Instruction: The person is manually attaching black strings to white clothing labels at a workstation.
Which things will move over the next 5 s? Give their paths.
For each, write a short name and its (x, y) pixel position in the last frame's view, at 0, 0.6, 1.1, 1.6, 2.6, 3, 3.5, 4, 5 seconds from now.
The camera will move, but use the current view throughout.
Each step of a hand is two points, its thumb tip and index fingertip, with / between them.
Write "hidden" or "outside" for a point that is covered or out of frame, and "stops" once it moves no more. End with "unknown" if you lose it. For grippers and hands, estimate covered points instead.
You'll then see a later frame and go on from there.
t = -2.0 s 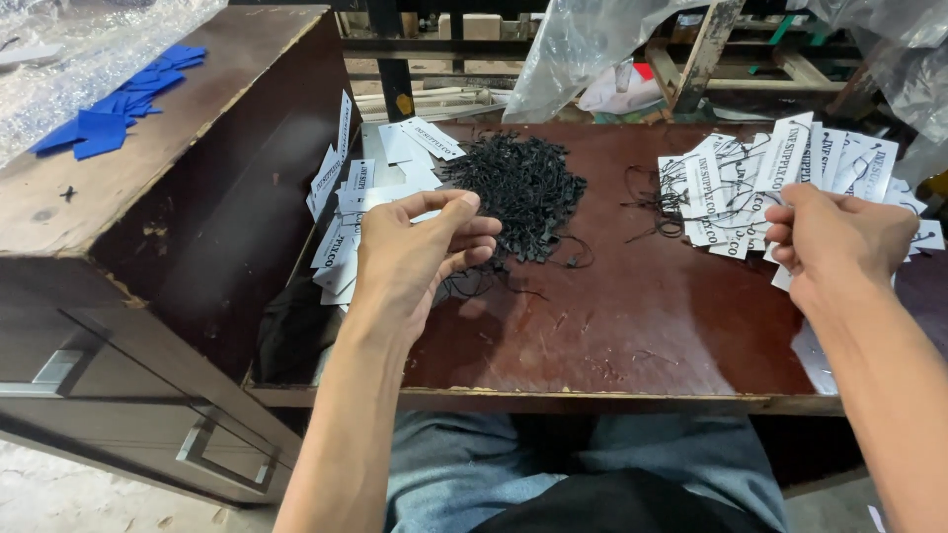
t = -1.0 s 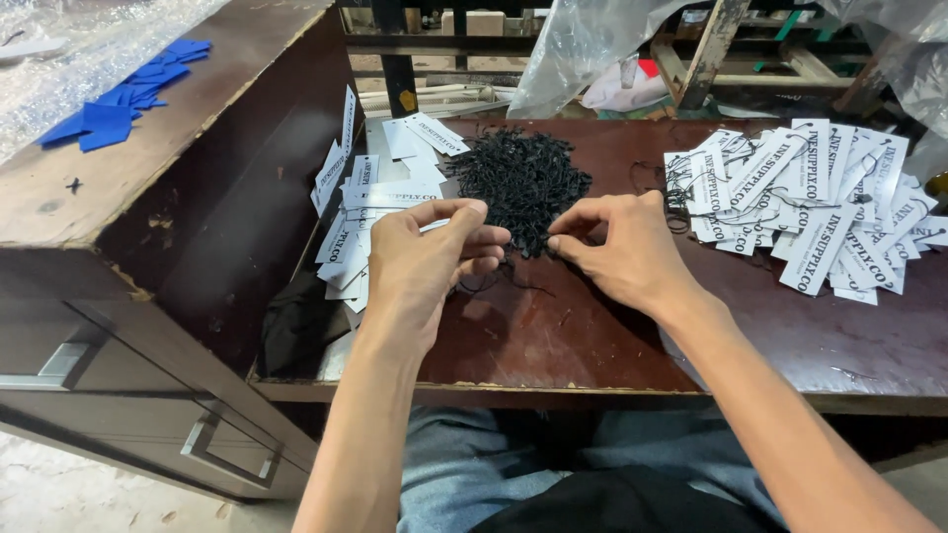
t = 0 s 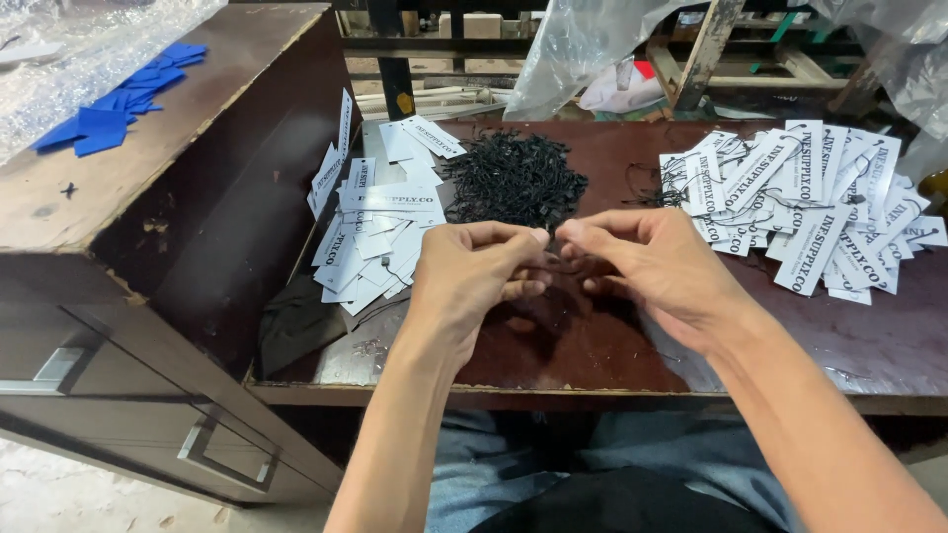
white clothing label: (390, 198) (390, 198) (390, 198) (390, 198) (411, 190) (463, 207) (513, 238) (542, 246) (496, 237)
black string: (552, 249) (603, 257) (627, 260) (605, 250) (590, 273) (584, 277) (577, 287) (584, 285) (578, 279)
left hand: (549, 245)/(547, 241) (621, 297)/(626, 291) (642, 342)/(655, 337) (581, 288)/(589, 284) (410, 202)/(405, 196) (453, 187)/(461, 199) (500, 214)/(503, 216) (527, 258)/(538, 244) (496, 221)/(461, 199)
right hand: (563, 229)/(557, 236) (573, 207)/(568, 221) (589, 162)/(588, 180) (589, 158)/(584, 172) (580, 213)/(571, 220) (570, 226)/(564, 225) (553, 240)/(548, 240) (569, 220)/(563, 226) (551, 234)/(545, 238)

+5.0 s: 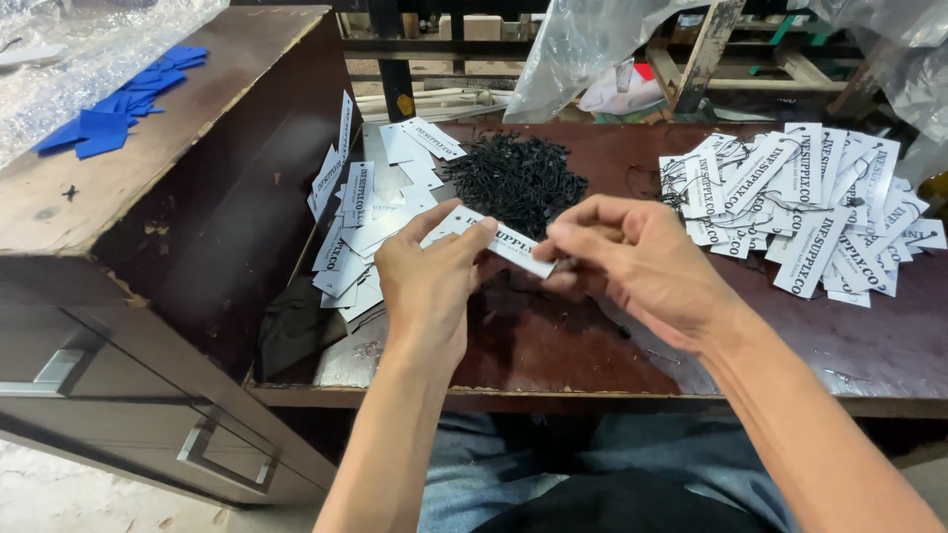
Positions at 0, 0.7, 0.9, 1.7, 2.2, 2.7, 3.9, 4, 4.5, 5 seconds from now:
white clothing label: (496, 240) (524, 282) (528, 287) (528, 289) (541, 294) (551, 287) (531, 251) (525, 245) (481, 223) (456, 220)
black string: (578, 281) (570, 271) (568, 274) (558, 261) (539, 238) (539, 244) (527, 232) (524, 230) (508, 216) (508, 213)
left hand: (497, 224)/(461, 201) (529, 230)/(545, 213) (546, 244)/(561, 213) (534, 249)/(539, 227) (536, 249)/(538, 237) (534, 242)/(538, 232) (484, 234)/(492, 231) (478, 229)/(485, 229) (435, 209)/(438, 209) (402, 207)/(405, 210)
right hand: (552, 237)/(546, 241) (546, 237)/(541, 243) (541, 234)/(535, 241) (551, 224)/(527, 237) (530, 231)/(528, 244) (534, 236)/(526, 237) (558, 219)/(553, 220) (562, 220)/(556, 218) (575, 214)/(573, 210) (600, 218)/(597, 214)

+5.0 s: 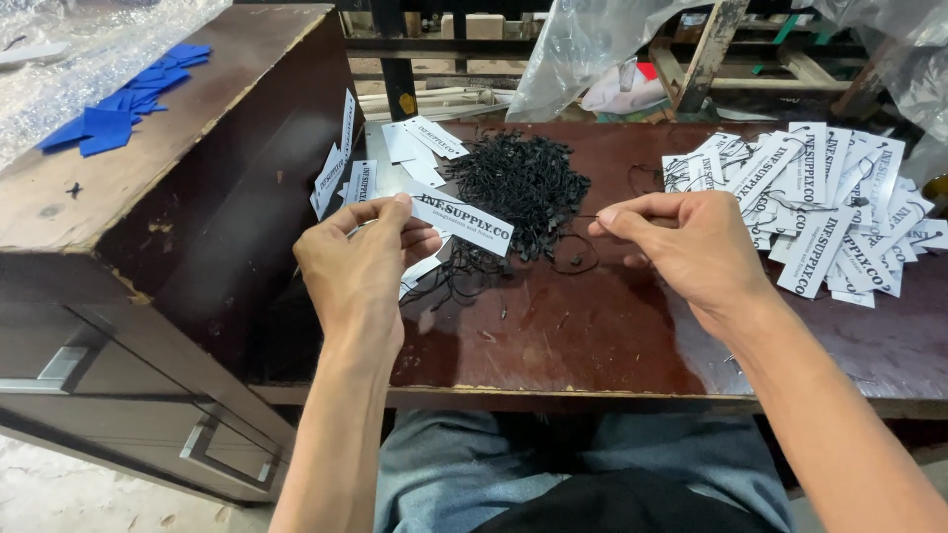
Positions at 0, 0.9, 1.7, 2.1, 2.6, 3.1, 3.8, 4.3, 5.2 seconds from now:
white clothing label: (459, 219) (501, 225) (795, 159) (804, 164) stops
black string: (511, 212) (508, 225) (789, 165) hidden hidden hidden hidden hidden hidden
black string: (573, 255) (573, 255) (573, 255) (573, 255) (566, 258) (566, 257) (549, 251) (596, 265) (577, 285)
left hand: (405, 206)/(408, 209) (447, 198)/(449, 205) (455, 193)/(455, 209) (449, 200)/(455, 218) (487, 227)/(490, 231) (522, 216)/(540, 247) (547, 240)/(540, 217) (600, 325)/(612, 301) (399, 233)/(399, 217)
right hand: (603, 218)/(600, 213) (555, 251)/(548, 242) (814, 182)/(811, 191) (741, 184)/(746, 196) (575, 264)/(564, 250) (553, 228)/(559, 232) (548, 230)/(529, 262) (596, 177)/(580, 188) (571, 241)/(566, 231)

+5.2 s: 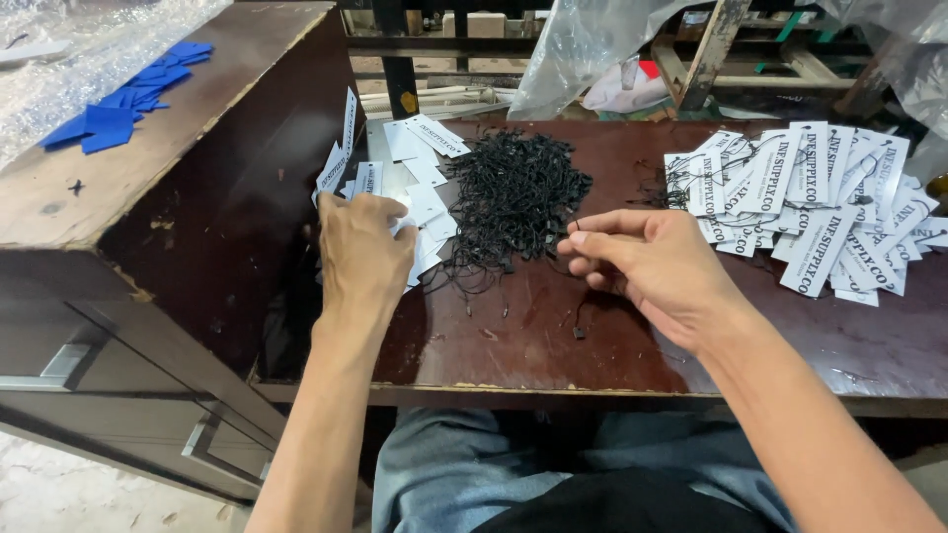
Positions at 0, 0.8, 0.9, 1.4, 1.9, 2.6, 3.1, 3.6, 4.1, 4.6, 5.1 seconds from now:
white clothing label: (403, 218) (412, 210) (413, 210) (419, 225) (423, 233) (515, 278) (533, 270) (537, 271) (536, 271) (544, 284) (547, 293)
black string: (579, 284) (576, 287) (576, 287) (579, 286) (579, 288) (576, 288) (577, 284) (575, 279) (571, 263) (560, 246) (557, 244)
left hand: (401, 232)/(401, 216) (389, 224)/(405, 207) (389, 223)/(401, 202) (395, 234)/(409, 222) (412, 233)/(415, 227) (520, 247)/(522, 221) (548, 236)/(550, 212) (552, 239)/(553, 213) (547, 244)/(551, 223) (550, 250)/(556, 235) (551, 256)/(560, 238)
right hand: (573, 240)/(568, 230) (567, 243)/(563, 235) (566, 244)/(562, 238) (579, 253)/(568, 247) (577, 260)/(563, 255) (570, 249)/(562, 244) (564, 234)/(550, 232) (551, 239)/(539, 237) (567, 223)/(539, 243) (546, 237)/(540, 254) (554, 234)/(550, 257)

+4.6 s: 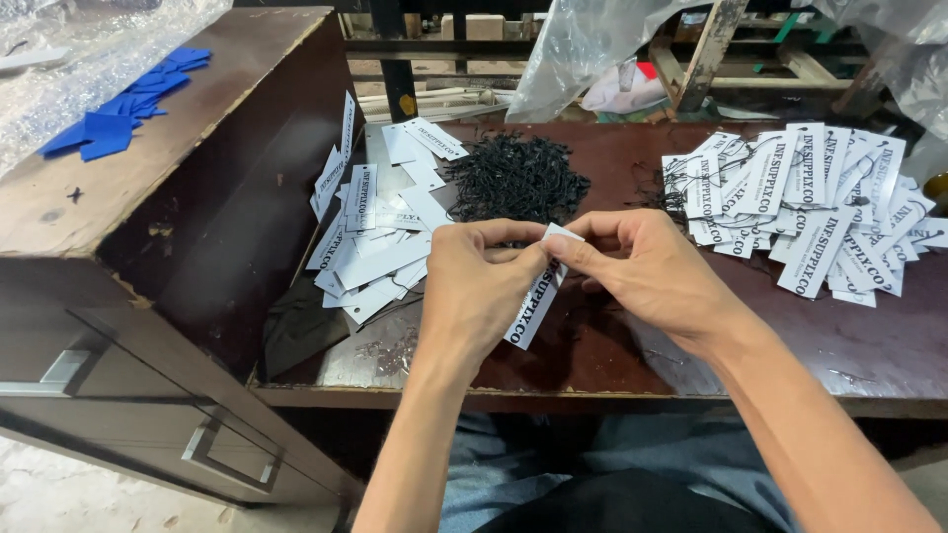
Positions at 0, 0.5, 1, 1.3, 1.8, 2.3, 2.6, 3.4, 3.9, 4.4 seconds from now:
white clothing label: (539, 289) (542, 298) (545, 302) (555, 301) (576, 288) (557, 256) (536, 238) (463, 213) (472, 220) (514, 220)
black string: (557, 249) (554, 247) (555, 257) (550, 258) (554, 248) (543, 236) (532, 223) (518, 211) (481, 224) (491, 224)
left hand: (547, 253)/(553, 238) (549, 259)/(557, 241) (548, 260)/(552, 245) (542, 254)/(541, 246) (546, 243)/(547, 244) (519, 228)/(521, 228) (497, 216)/(495, 220) (416, 203)/(417, 212) (425, 202)/(425, 209) (474, 183)/(470, 188)
right hand: (544, 240)/(538, 257) (551, 237)/(548, 259) (567, 236)/(551, 267) (542, 218)/(529, 241) (541, 220)/(537, 217) (547, 217)/(547, 215) (561, 218)/(560, 213) (614, 214)/(611, 206) (591, 228)/(587, 215) (554, 256)/(550, 248)

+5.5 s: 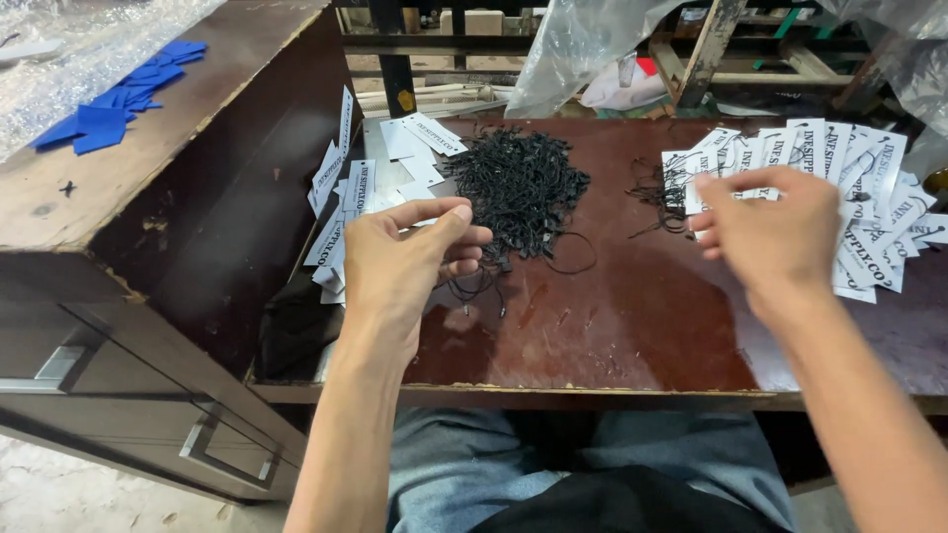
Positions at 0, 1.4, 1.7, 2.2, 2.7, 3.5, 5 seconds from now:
white clothing label: (369, 261) (369, 261) (369, 261) (369, 261) (369, 261) hidden (508, 256)
black string: (570, 252) (542, 269) (541, 255) (597, 262) (615, 267) (579, 286) (558, 261)
left hand: (466, 211)/(473, 208) (546, 240)/(541, 234) (540, 249)/(533, 227) (610, 313)/(610, 295) (620, 339)/(637, 324) (446, 249)/(452, 227) (503, 243)/(513, 233)
right hand: (698, 183)/(709, 186) (526, 276)/(540, 258) (537, 253)/(535, 264) (584, 202)/(568, 213) (585, 165)/(570, 178) (588, 209)/(583, 211) (529, 228)/(526, 225)

